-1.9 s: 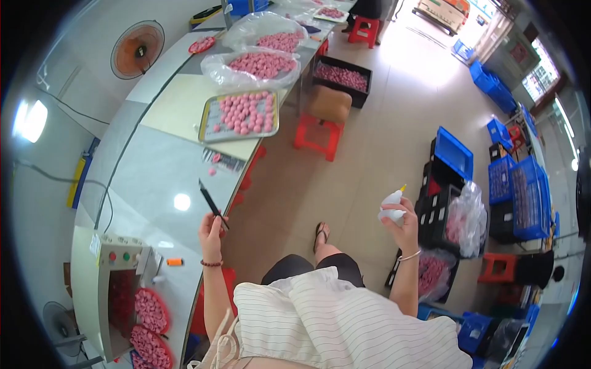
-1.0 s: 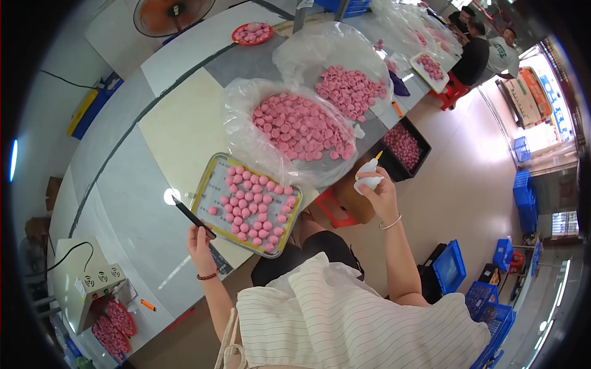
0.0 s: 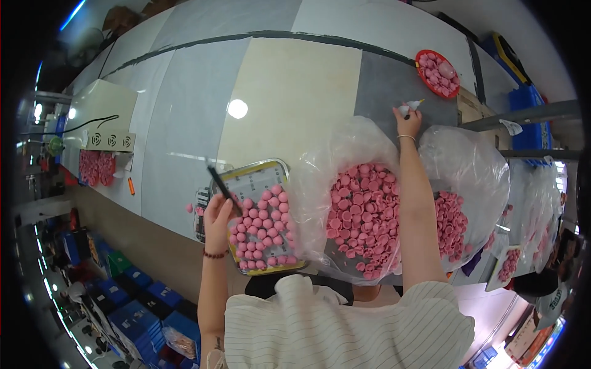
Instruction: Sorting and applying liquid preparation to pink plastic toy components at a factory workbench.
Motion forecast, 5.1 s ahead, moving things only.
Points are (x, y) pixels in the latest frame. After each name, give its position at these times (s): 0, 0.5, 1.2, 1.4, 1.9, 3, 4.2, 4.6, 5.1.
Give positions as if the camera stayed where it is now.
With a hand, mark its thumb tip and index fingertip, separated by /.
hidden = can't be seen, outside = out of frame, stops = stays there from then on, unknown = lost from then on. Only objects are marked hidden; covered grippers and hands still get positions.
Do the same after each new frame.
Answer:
black craft knife: (223, 187) (315, 133) (315, 133) (315, 133) hidden hidden hidden hidden hidden
small clear bottle: (224, 170) (224, 170) (233, 165) (217, 161) (186, 185) (381, 289) (412, 272) stops
white brush cap: (220, 168) (220, 168) (229, 161) (218, 158) (184, 184) (387, 296) (416, 277) stops
purple cloth: (472, 263) (472, 263) (472, 263) (472, 263) (472, 263) (472, 263) (472, 263) (483, 278) (419, 298)
left hand: (228, 201)/(231, 196) (296, 145)/(293, 136) (233, 166)/(224, 157) (223, 160)/(221, 157) (189, 185)/(192, 178) (389, 298)/(392, 293) (379, 290)/(398, 278) (419, 303)/(432, 293) (424, 297)/(425, 298)
right hand: (395, 108)/(405, 102) (432, 151)/(425, 143) (396, 264)/(389, 252) (385, 298)/(379, 285) (403, 321)/(389, 320) (433, 282)/(425, 283) (450, 282)/(455, 279) (488, 287)/(487, 281) (429, 303)/(429, 298)

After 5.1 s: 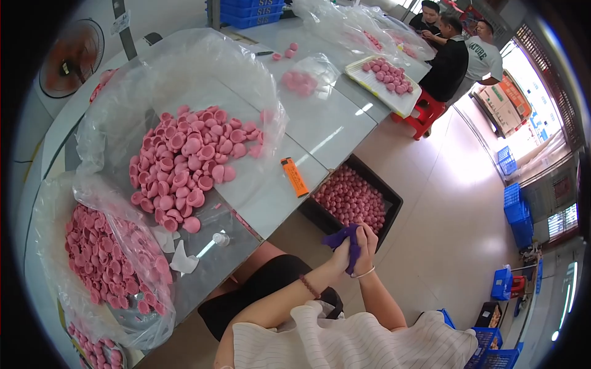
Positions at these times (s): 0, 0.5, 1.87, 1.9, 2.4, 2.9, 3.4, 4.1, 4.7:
purple cloth: (346, 244) (306, 255) (333, 213) (331, 213) (335, 246) (340, 230) (319, 233) (333, 233) (298, 122)
left hand: (352, 233)/(361, 231) (328, 251)/(335, 233) (323, 210)/(326, 206) (318, 210)/(321, 207) (325, 218)/(341, 211) (351, 242)/(350, 222) (309, 220)/(317, 222) (328, 218)/(328, 216) (218, 302)/(188, 285)
right hand: (356, 230)/(350, 227) (307, 260)/(303, 236) (327, 228)/(330, 212) (319, 232)/(327, 210) (350, 206)/(340, 197) (345, 200)/(348, 198) (307, 249)/(308, 230) (338, 246)/(339, 215) (335, 117)/(350, 100)

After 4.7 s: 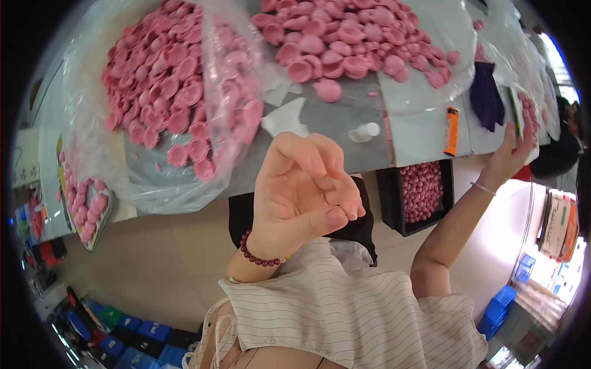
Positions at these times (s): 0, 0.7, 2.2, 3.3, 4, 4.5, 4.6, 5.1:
left hand: (342, 217)/(316, 168) (273, 237)/(230, 214) (295, 260)/(256, 286) (293, 247)/(256, 276) (303, 259)/(272, 281) (309, 246)/(266, 279) (305, 251)/(265, 277) (301, 273)/(258, 283)
right hand: (512, 123)/(526, 123) (304, 230)/(308, 208) (386, 166)/(398, 184) (416, 181)/(417, 220) (458, 221)/(421, 271) (457, 232)/(414, 280) (455, 227)/(412, 275) (443, 233)/(410, 270)

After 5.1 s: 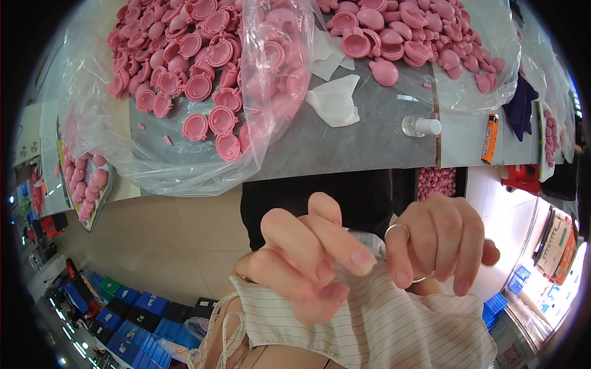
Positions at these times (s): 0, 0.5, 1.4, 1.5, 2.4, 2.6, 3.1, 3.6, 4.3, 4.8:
left hand: (350, 282)/(304, 296) (340, 298)/(302, 294) (330, 314)/(324, 304) (329, 312)/(307, 305) (310, 320)/(287, 293) (310, 320)/(285, 288) (302, 323)/(284, 289) (300, 326)/(303, 290) (330, 329)/(326, 308) (323, 327)/(322, 302)
right hand: (501, 254)/(464, 286) (399, 259)/(386, 233) (406, 211)/(405, 213) (407, 209)/(407, 211) (417, 209)/(414, 203) (401, 222)/(399, 214) (399, 228)/(396, 224) (399, 220)/(401, 216) (432, 195)/(434, 194) (403, 215)/(407, 214)

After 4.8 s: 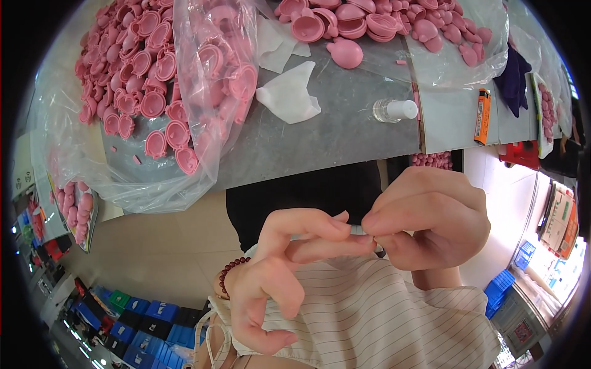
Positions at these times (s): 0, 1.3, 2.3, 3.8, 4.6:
small clear bottle: (382, 111) (382, 111) (391, 109) (394, 106) (384, 109)
white brush cap: (405, 110) (405, 110) (407, 110) (407, 105) (393, 103)
left hand: (300, 336)/(287, 317) (169, 240)/(303, 124) (384, 127)/(372, 40) (390, 119)/(397, 79) (390, 121)/(397, 57)
right hand: (376, 218)/(378, 219) (495, 106)/(476, 118) (402, 116)/(411, 98) (425, 124)/(417, 95) (419, 124)/(418, 100)

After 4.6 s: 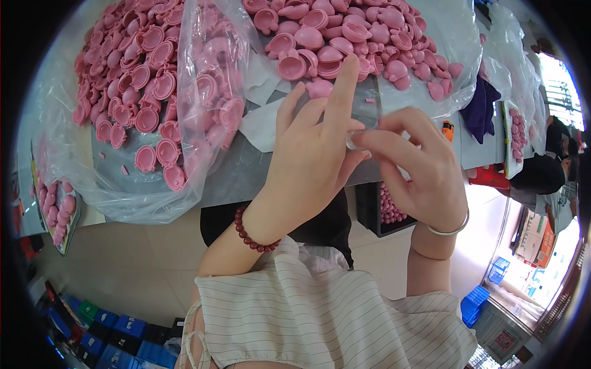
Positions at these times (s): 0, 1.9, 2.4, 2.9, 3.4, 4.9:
white brush cap: (356, 140) (370, 178) (372, 185) (357, 192) (370, 188) (366, 187)
left hand: (355, 153)/(365, 98) (342, 290)/(158, 195) (341, 300)/(146, 215) (338, 263)/(263, 170) (331, 264)/(251, 231) (260, 313)/(196, 120)
right hand: (380, 156)/(379, 136) (355, 202)/(383, 177) (359, 208)/(388, 184) (351, 211)/(385, 183) (360, 214)/(392, 179) (364, 227)/(390, 191)

